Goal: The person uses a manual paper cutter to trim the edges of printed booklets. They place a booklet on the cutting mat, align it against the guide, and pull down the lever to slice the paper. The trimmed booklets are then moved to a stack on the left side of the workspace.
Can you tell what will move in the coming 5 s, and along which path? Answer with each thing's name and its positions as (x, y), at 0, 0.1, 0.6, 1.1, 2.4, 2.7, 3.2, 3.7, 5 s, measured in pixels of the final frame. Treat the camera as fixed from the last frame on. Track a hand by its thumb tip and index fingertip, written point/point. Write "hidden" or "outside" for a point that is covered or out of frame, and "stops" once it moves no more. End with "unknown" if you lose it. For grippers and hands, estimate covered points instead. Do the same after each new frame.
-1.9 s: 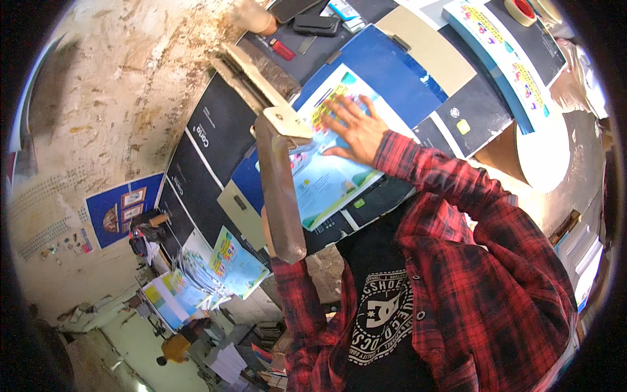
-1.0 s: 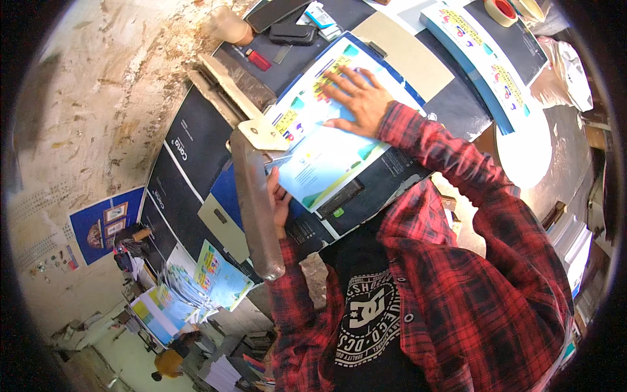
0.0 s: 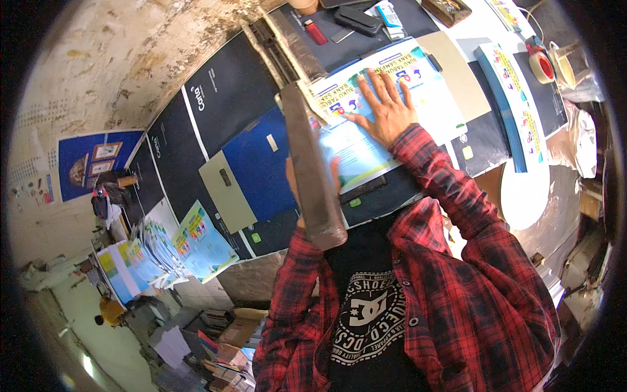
blue and yellow printed booklet: (380, 116) (382, 114) (376, 118) (376, 112) (348, 128) (341, 131) (348, 131) (358, 129) (315, 149)
long brown metal lever: (312, 167) (312, 167) (312, 167) (331, 149) (395, 92) (286, 158) (322, 156) (317, 162) (317, 162)
left hand: (335, 151)/(309, 134) (342, 164)/(319, 142) (351, 156)/(326, 134) (355, 157)/(330, 134) (326, 164)/(311, 143) (321, 167)/(307, 147) (323, 170)/(309, 150) (290, 143)/(297, 141) (331, 172)/(300, 151)
right hand: (352, 115)/(362, 77) (357, 113)/(366, 75) (327, 71)/(323, 24) (323, 172)/(324, 121) (389, 76)/(396, 34) (256, 170)/(250, 89) (322, 182)/(301, 118) (393, 144)/(390, 101) (360, 153)/(354, 112)

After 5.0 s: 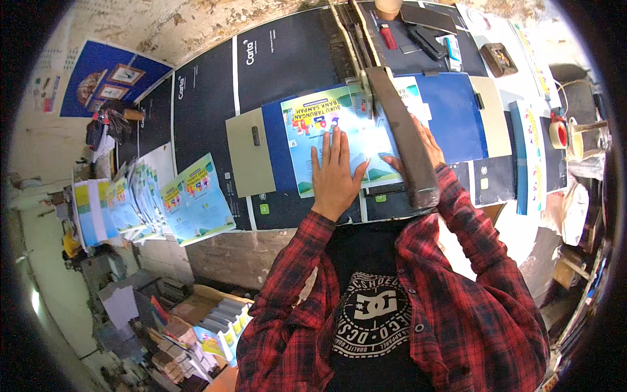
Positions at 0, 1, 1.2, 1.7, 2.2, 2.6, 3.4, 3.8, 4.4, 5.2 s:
blue and yellow printed booklet: (357, 137) (375, 128) (373, 126) (354, 128) (349, 130) (352, 131) (309, 159) (189, 210) (202, 200) (202, 200)
long brown metal lever: (404, 137) (420, 131) (426, 121) (426, 121) (411, 123) (386, 139) (403, 135) stops
left hand: (365, 163)/(342, 134) (370, 159)/(345, 130) (369, 158)/(344, 130) (342, 162)/(318, 136) (336, 163)/(313, 137) (336, 161)/(314, 134) (238, 178)/(242, 177) (145, 227)/(139, 231) (117, 241)/(108, 229) (439, 259)/(451, 206)
right hand: (395, 155)/(403, 116) (391, 139)/(385, 93) (451, 85)/(446, 74) (417, 111)/(424, 102) (382, 121)/(388, 75) (369, 166)/(380, 119) (411, 164)/(417, 139) (481, 154)/(492, 140) (518, 164)/(543, 160) (534, 160)/(533, 169)

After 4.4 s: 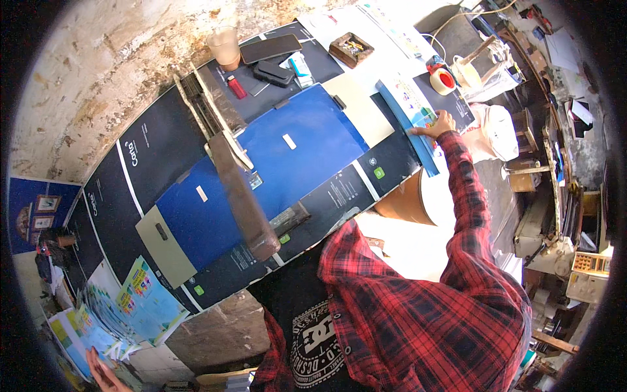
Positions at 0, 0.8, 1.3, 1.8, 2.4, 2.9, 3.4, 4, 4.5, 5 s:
blue and yellow printed booklet: (415, 116) (403, 123) (316, 185) (276, 179) (299, 158) (289, 156) (291, 152) (299, 148) (285, 154) (267, 173)
left hand: (101, 359)/(91, 352) (349, 272)/(334, 222) (282, 220)/(285, 214) (220, 216)/(231, 211) (233, 200)/(237, 190) (222, 202)/(224, 195) (217, 199)/(223, 200) (234, 190)/(240, 190) (274, 211)/(252, 190) (279, 197)/(252, 180)
right hand: (414, 131)/(439, 112) (421, 122)/(426, 130) (304, 152)/(311, 140) (281, 171)/(285, 139) (301, 159)/(309, 128) (302, 154)/(307, 124) (284, 163)/(287, 133) (273, 162)/(274, 136) (284, 153)/(280, 128) (261, 102)/(265, 63)

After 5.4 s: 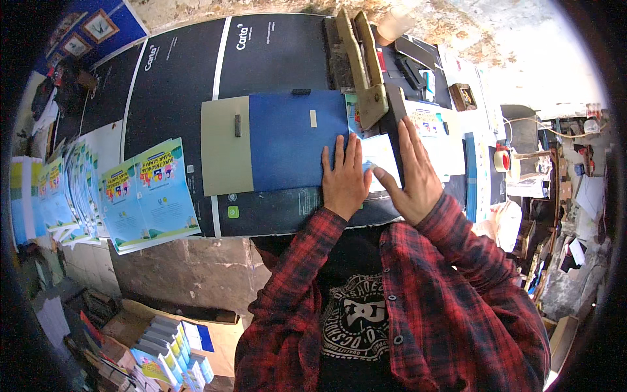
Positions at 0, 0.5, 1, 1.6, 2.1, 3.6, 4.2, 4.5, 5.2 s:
blue and yellow printed booklet: (409, 142) (402, 142) (397, 144) (377, 144) (373, 146) (351, 141) (355, 144) (351, 147) (345, 149)
long brown metal lever: (404, 142) (416, 138) (429, 137) (429, 137) (393, 150) (426, 146) (426, 146) (426, 146) (394, 146)
left hand: (371, 170)/(357, 140) (366, 168)/(351, 139) (365, 163)/(357, 139) (349, 164)/(339, 139) (350, 168)/(340, 144) (256, 141)/(259, 145) (350, 171)/(331, 139) stops
right hand: (378, 169)/(407, 122) (406, 160)/(407, 115) (421, 142)/(441, 124) (443, 105)/(447, 81) (361, 179)/(397, 135) (348, 167)/(365, 132) (367, 161)/(378, 130) (422, 113)/(420, 90) (363, 174)/(394, 129)

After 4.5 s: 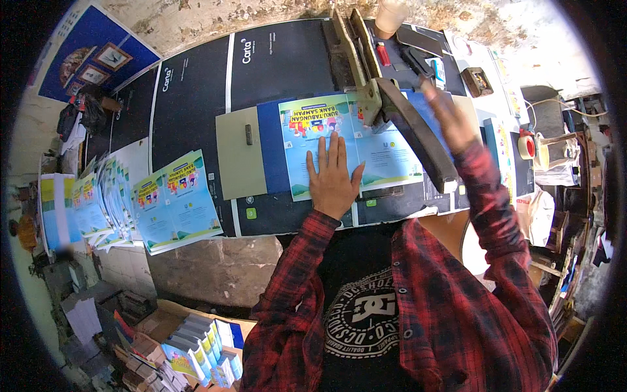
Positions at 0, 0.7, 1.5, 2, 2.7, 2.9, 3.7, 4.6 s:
blue and yellow printed booklet: (353, 145) (349, 147) (331, 145) (316, 146) (319, 145) (320, 147) (178, 197) (178, 197)
blue and yellow printed booklet: (504, 157) (504, 157) (504, 157) hidden hidden hidden (506, 157) (476, 187)
long brown metal lever: (417, 135) (396, 141) (431, 122) (431, 122) (417, 129) (421, 136) stops
left hand: (362, 165)/(339, 138) (362, 166)/(341, 138) (345, 166)/(322, 140) (328, 166)/(309, 142) (310, 167)/(287, 144) (284, 163)/(256, 151) (118, 195)/(110, 199) (433, 237)/(412, 179)
right hand: (424, 104)/(422, 80) (369, 171)/(393, 123) (405, 130)/(407, 122) (426, 79)/(415, 62) (407, 138)/(412, 99) (436, 70)/(415, 76) (496, 160)/(509, 159) (485, 190)/(490, 194)

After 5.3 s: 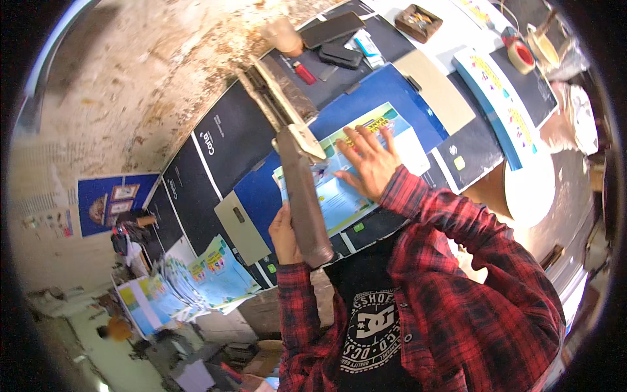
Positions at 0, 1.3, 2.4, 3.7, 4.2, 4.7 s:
blue and yellow printed booklet: (351, 169) (368, 144) (370, 145) (356, 149) (369, 137) (329, 166)
left hand: (288, 208)/(295, 202) (297, 184)/(303, 182) (352, 188)/(328, 170) (353, 184)/(330, 165) (336, 190)/(318, 173) (329, 194)/(311, 178)
right hand: (341, 169)/(339, 138) (350, 146)/(353, 111) (389, 111)/(387, 77) (349, 107)/(355, 93) (407, 112)/(411, 78) (287, 136)/(294, 84)

